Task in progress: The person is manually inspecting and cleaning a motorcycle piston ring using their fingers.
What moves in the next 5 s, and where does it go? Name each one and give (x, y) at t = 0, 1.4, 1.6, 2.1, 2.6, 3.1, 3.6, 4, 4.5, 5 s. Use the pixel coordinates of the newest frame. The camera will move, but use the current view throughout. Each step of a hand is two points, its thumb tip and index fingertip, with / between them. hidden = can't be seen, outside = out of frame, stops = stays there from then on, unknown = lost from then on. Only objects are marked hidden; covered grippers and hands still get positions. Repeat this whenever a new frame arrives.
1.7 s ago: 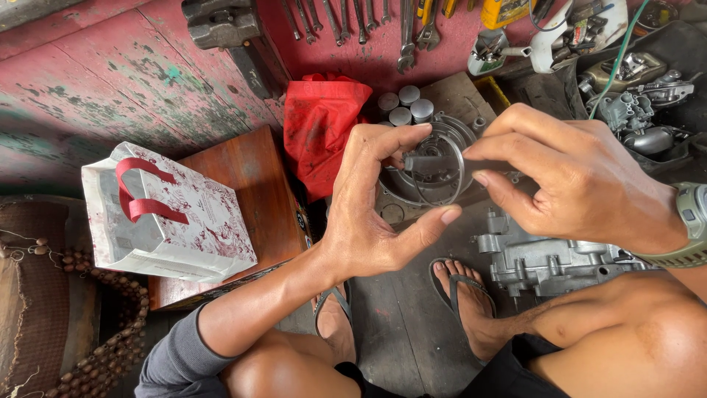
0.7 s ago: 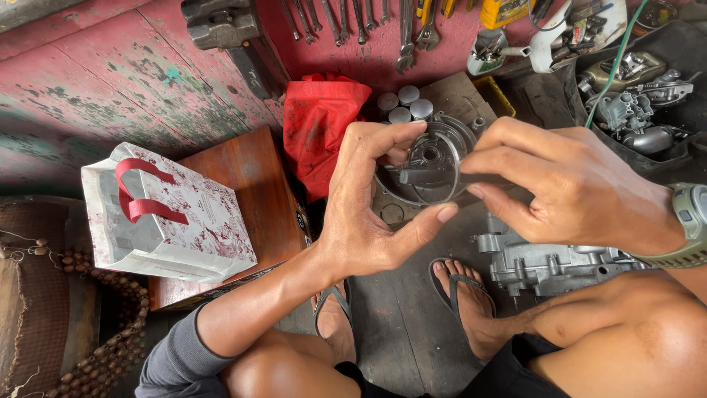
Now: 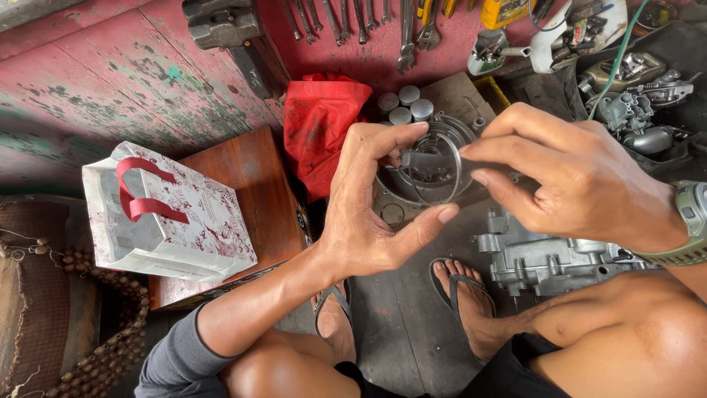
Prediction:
right hand: (488, 171)/(472, 157) (487, 176)/(475, 159) (486, 185)/(471, 167) (484, 198)/(471, 176) (485, 189)/(469, 167) (484, 190)/(458, 169) (490, 187)/(460, 167) (487, 184)/(454, 163) (487, 195)/(456, 176) (482, 184)/(450, 164)

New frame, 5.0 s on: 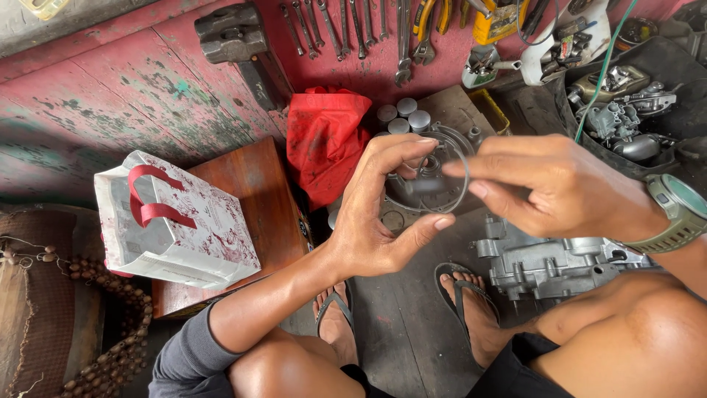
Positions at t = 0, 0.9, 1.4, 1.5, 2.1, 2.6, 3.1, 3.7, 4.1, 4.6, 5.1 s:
thin metal piston ring: (443, 179) (448, 183) (445, 184) (442, 180) (444, 183) (449, 188) stops
left hand: (448, 217)/(426, 143) (450, 222)/(431, 146) (446, 221)/(435, 147) (442, 220)/(431, 146) (444, 221)/(435, 147) (446, 225)/(438, 149) (446, 229)/(439, 151) (449, 231)/(440, 153) (449, 228)/(437, 152) (451, 228)/(437, 151) (453, 227)/(429, 150)
right hand: (480, 190)/(449, 172) (484, 193)/(455, 180) (482, 196)/(456, 183) (485, 193)/(458, 182) (484, 196)/(457, 186) (484, 195)/(457, 183) (487, 204)/(459, 191) (488, 204)/(461, 188) (483, 191)/(461, 173) (484, 194)/(462, 172) (482, 207)/(461, 181)

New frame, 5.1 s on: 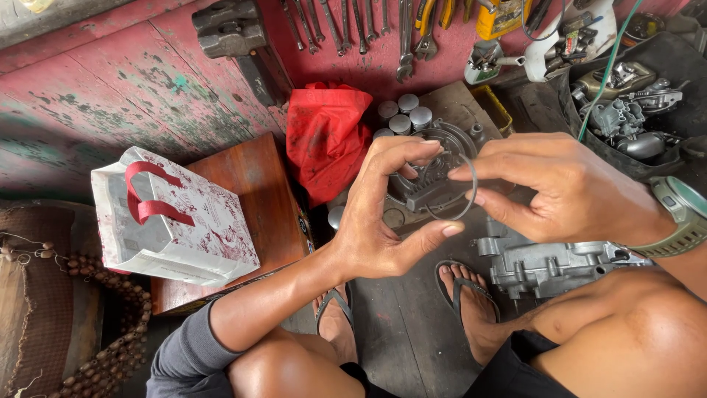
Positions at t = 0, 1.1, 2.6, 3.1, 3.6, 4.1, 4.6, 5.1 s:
right hand: (483, 203)/(461, 176) (484, 187)/(471, 164) (486, 182)/(474, 162) (486, 184)/(474, 167) (490, 178)/(481, 159) (486, 183)/(474, 168) (489, 171)/(479, 152) (485, 182)/(474, 165)

